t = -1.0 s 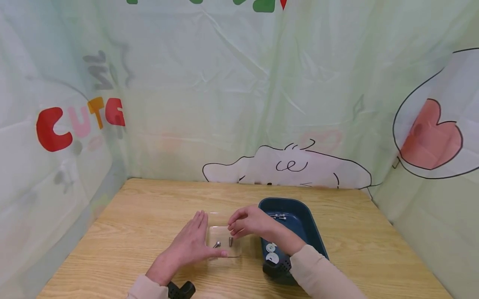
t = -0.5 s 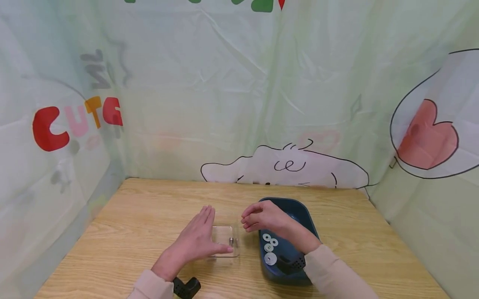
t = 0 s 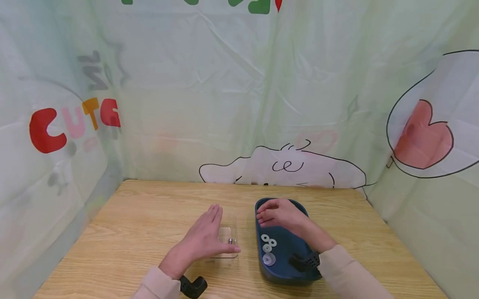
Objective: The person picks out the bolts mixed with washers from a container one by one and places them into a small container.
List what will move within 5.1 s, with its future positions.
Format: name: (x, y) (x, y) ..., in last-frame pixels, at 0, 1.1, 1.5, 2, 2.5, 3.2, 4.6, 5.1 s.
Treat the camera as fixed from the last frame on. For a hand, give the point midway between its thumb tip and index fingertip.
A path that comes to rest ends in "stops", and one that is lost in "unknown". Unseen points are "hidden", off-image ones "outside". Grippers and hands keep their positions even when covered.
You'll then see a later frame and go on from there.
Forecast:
left hand: (241, 225) (262, 230) (271, 235) (277, 239) stops
right hand: (270, 212) (286, 212) (285, 213) (280, 214) (277, 216) (272, 220) (271, 219) (273, 216)

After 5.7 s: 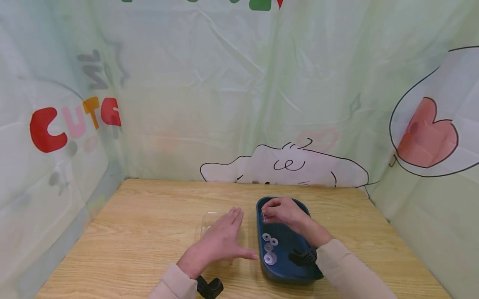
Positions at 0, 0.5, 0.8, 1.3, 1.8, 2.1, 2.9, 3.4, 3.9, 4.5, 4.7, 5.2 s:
thin silver bolt: (263, 219) (256, 218) (250, 218) (239, 222) (228, 231) (224, 234) (219, 237) (217, 244) (217, 244) (217, 244) hidden hidden
left hand: (261, 231) (249, 228) unknown
right hand: (274, 210) (267, 208) (260, 209) (248, 213) (236, 220) (231, 224) (228, 230) (232, 224) (243, 218) (257, 212) (262, 211) (277, 210)

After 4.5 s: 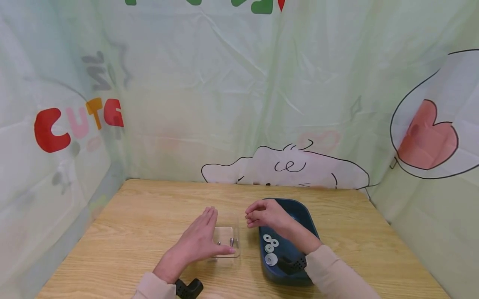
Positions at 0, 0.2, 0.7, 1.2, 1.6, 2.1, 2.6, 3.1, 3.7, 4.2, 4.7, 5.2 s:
thick silver bolt: (281, 218) (281, 218) (281, 218) (281, 218) (281, 218) (281, 218) (277, 218) (273, 217) (266, 221) (263, 223) hidden hidden
left hand: (236, 228) (239, 227) (247, 227) (256, 228) unknown
right hand: (258, 213) (263, 212) (277, 211) (289, 209) (293, 209) (290, 210) (287, 211) (283, 213) (278, 216) (273, 218) stops

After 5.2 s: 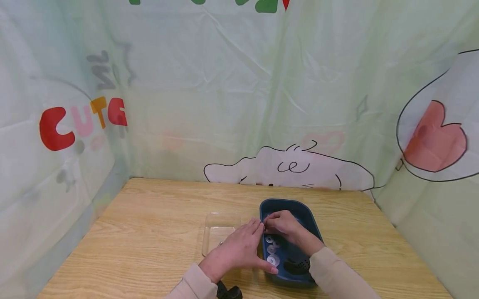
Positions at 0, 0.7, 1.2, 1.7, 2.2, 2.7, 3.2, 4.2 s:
thick silver bolt: hidden (267, 220) (265, 217) (256, 216) (246, 219) (235, 226) (226, 232) (216, 242)
right hand: (275, 221) (277, 214) (275, 209) (265, 210) (254, 212) (243, 218) (235, 224) (240, 222)

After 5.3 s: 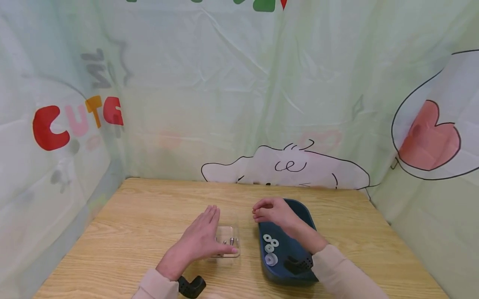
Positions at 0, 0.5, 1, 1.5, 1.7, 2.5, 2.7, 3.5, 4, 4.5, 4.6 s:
short silver bolt: (272, 215) (272, 215) (272, 215) (272, 215) (272, 215) (269, 218) stops
right hand: (265, 209) (277, 209) (288, 208) (290, 208) (286, 210) (277, 214) (276, 214) (273, 218) (274, 218) (276, 215) (277, 215)

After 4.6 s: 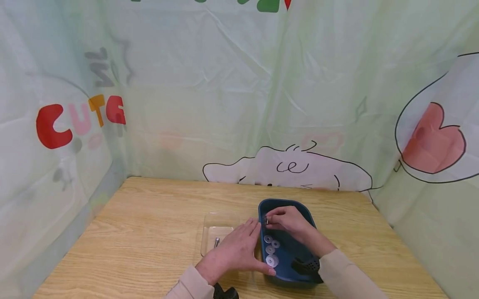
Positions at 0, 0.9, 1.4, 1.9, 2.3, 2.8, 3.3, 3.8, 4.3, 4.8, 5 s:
short silver bolt: (267, 222) (260, 215) (247, 216) (238, 219) (230, 222) (222, 228) (222, 231) (211, 250) hidden hidden hidden
right hand: (278, 216) (271, 211) (258, 212) (249, 214) (240, 217) (232, 224) (232, 227) (235, 225) (246, 217) (263, 212) (270, 210)

